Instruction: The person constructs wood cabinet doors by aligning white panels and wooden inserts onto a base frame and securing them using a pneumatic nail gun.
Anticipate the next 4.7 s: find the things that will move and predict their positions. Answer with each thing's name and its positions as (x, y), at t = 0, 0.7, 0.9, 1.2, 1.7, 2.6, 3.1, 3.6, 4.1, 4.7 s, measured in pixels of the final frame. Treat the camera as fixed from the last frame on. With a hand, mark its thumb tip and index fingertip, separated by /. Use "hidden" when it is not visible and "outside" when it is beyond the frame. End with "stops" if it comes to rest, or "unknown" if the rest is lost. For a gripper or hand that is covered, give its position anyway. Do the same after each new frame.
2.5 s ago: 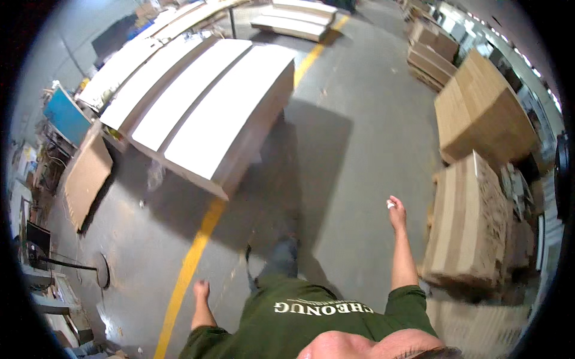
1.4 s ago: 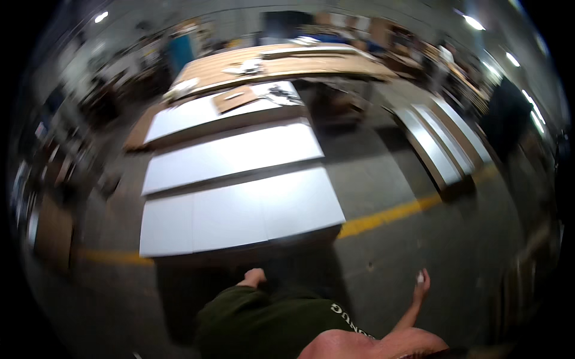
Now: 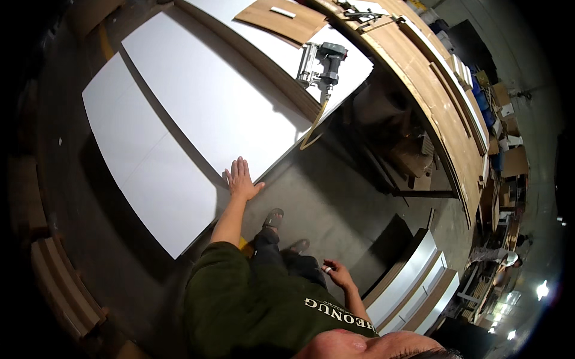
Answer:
large white panel: (214, 97) (226, 126) (223, 133) (229, 129) (271, 193) (440, 182) (449, 150) (436, 126) (437, 113) (433, 108)
left hand: (262, 183)/(243, 160) (247, 216)/(231, 196) (207, 206)/(191, 210) (209, 210)/(211, 219) (230, 238)/(232, 236) (383, 195)/(382, 189) (419, 150)/(418, 151) (405, 133)/(395, 138) (408, 112)/(392, 111) (416, 110)/(401, 104)
right hand: (322, 267)/(325, 260) (317, 148)/(314, 155) (292, 174)/(285, 182) (280, 187)/(278, 191) (359, 248)/(353, 249) (454, 279)/(451, 277) (464, 237)/(460, 236) (461, 201)/(459, 202) (467, 187)/(468, 194) (468, 182)/(469, 188)

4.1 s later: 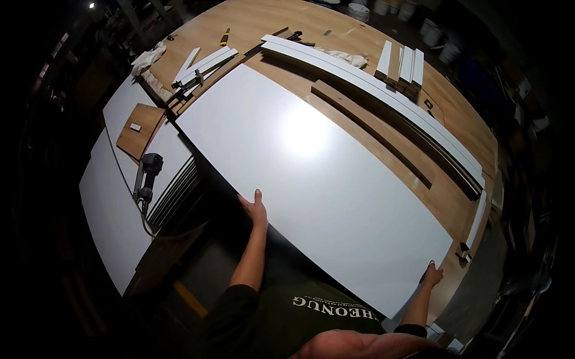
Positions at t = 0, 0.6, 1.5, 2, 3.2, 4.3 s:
large white panel: (310, 175) (313, 166) (316, 168) (339, 187) (257, 108) (257, 108)
long white strip: (386, 99) (386, 99) (386, 99) (386, 99) (398, 108) (367, 96)
left hand: (258, 190)/(239, 193) (274, 182)/(243, 183) (260, 186)/(234, 182) (256, 171)/(234, 172) (317, 177)/(308, 155) (331, 174)/(319, 155)
right hand: (433, 261)/(439, 267) (442, 249)/(448, 253) (444, 249)/(447, 256) (438, 238)/(445, 245) (426, 152)/(438, 142) (421, 145)/(426, 133)

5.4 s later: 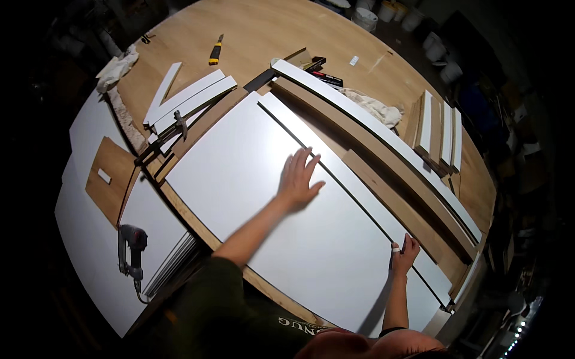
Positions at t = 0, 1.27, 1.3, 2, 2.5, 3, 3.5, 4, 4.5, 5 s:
long white strip: (350, 182) (341, 193) (342, 191) (358, 181) (356, 180) (356, 155) (352, 146) (362, 180) (346, 192) (328, 198)
gray pneumatic nail gun: (132, 250) (132, 250) (132, 250) (132, 250) (132, 250) (132, 250) (128, 248) (136, 256) (113, 166) (217, 92)
left hand: (322, 183)/(317, 156) (266, 121)/(262, 115) (264, 121)/(261, 115) (265, 120)/(262, 113) (263, 120)/(260, 113) (245, 162)/(241, 150) (140, 236)/(134, 225) (143, 244)/(140, 241) (117, 174)/(114, 165) (226, 89)/(228, 91)
right hand: (393, 243)/(406, 234) (269, 125)/(278, 103) (268, 124)/(276, 102) (267, 120)/(275, 103) (262, 120)/(275, 102) (267, 111)/(280, 99) (270, 112)/(279, 99) (263, 111)/(275, 100) (257, 113)/(270, 104) (253, 115)/(265, 106)

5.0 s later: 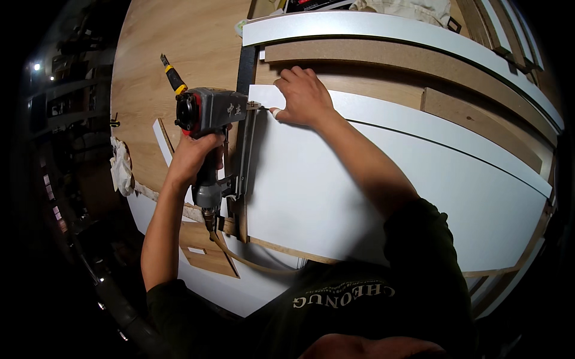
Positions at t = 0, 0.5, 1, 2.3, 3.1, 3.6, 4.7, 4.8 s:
long white strip: (409, 119) (407, 121) (403, 117) (437, 88) (437, 88) (437, 88) (440, 139) (439, 140)
gray pneumatic nail gun: (216, 136) (217, 135) (218, 138) (316, 204) (427, 224) (487, 233) (490, 226) (490, 226)
left hand: (221, 136)/(225, 128) (224, 134)/(230, 127) (226, 135)/(229, 135) (346, 216)/(315, 191) (439, 235)/(431, 209) (498, 225)/(503, 207) (532, 189)/(539, 173) (532, 188)/(539, 173)
right hand: (277, 111)/(281, 88) (274, 111)/(279, 87) (278, 111)/(283, 90) (464, 206)/(470, 198) (494, 243)/(499, 236) (534, 206)/(535, 201) (542, 195)/(547, 184) (542, 194)/(549, 182)

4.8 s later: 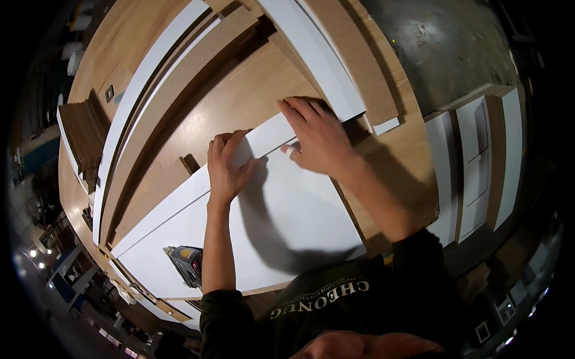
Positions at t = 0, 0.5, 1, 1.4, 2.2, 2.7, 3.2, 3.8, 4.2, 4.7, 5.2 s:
long white strip: (189, 191) (190, 195) (205, 220) (213, 232) (214, 233) (213, 234) (213, 234) (213, 233) (228, 198) (192, 161) (181, 159)
gray pneumatic nail gun: (186, 265) (186, 265) (186, 265) (186, 265) (186, 265) (186, 265) (186, 265) (186, 265) (186, 265) (191, 256) (192, 249)
left hand: (256, 160)/(243, 131) (259, 161)/(244, 132) (272, 163)/(249, 139) (268, 163)/(251, 139) (268, 165)/(252, 139) (268, 164)/(252, 141) (269, 165)/(252, 140) (268, 161)/(251, 138) (270, 161)/(245, 134) (209, 261)/(183, 255) (201, 255)/(196, 246)
right hand: (288, 142)/(286, 104) (299, 133)/(288, 111) (308, 142)/(290, 118) (310, 145)/(291, 114) (306, 145)/(297, 120) (299, 147)/(299, 120) (312, 145)/(299, 121) (313, 146)/(300, 119) (320, 133)/(298, 107) (301, 118)/(283, 94) (293, 122)/(277, 100)

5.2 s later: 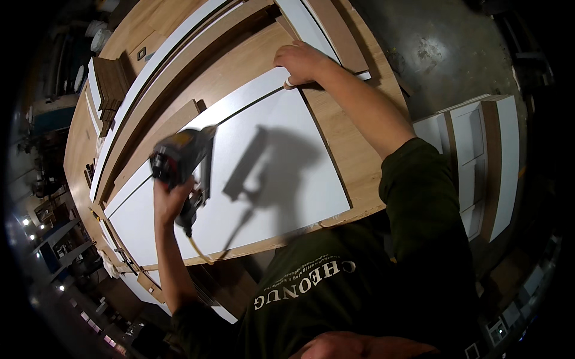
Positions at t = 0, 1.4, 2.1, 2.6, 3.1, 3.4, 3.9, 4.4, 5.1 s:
long white strip: (189, 130) (181, 142) (190, 136) (203, 129) (204, 128) (205, 125) (207, 125) (158, 157) (158, 157)
gray pneumatic nail gun: (184, 171) (203, 180) (171, 171) (177, 157) (181, 156) (182, 154) (182, 150) (202, 164) (242, 269)
left hand: (191, 176)/(188, 169) (213, 187)/(208, 180) (178, 175)/(175, 172) (183, 159)/(182, 158) (188, 159)/(186, 157) (190, 157)/(187, 156) (190, 155)/(188, 154) (205, 181)/(200, 185) (252, 282)/(240, 273)
right hand: (289, 83)/(278, 66) (270, 95)/(262, 73) (222, 125)/(223, 106) (223, 108)/(222, 106) (224, 108)/(221, 106) (231, 106)/(226, 102) (231, 106)/(227, 102) (225, 120)/(213, 102) (271, 186)/(261, 175)

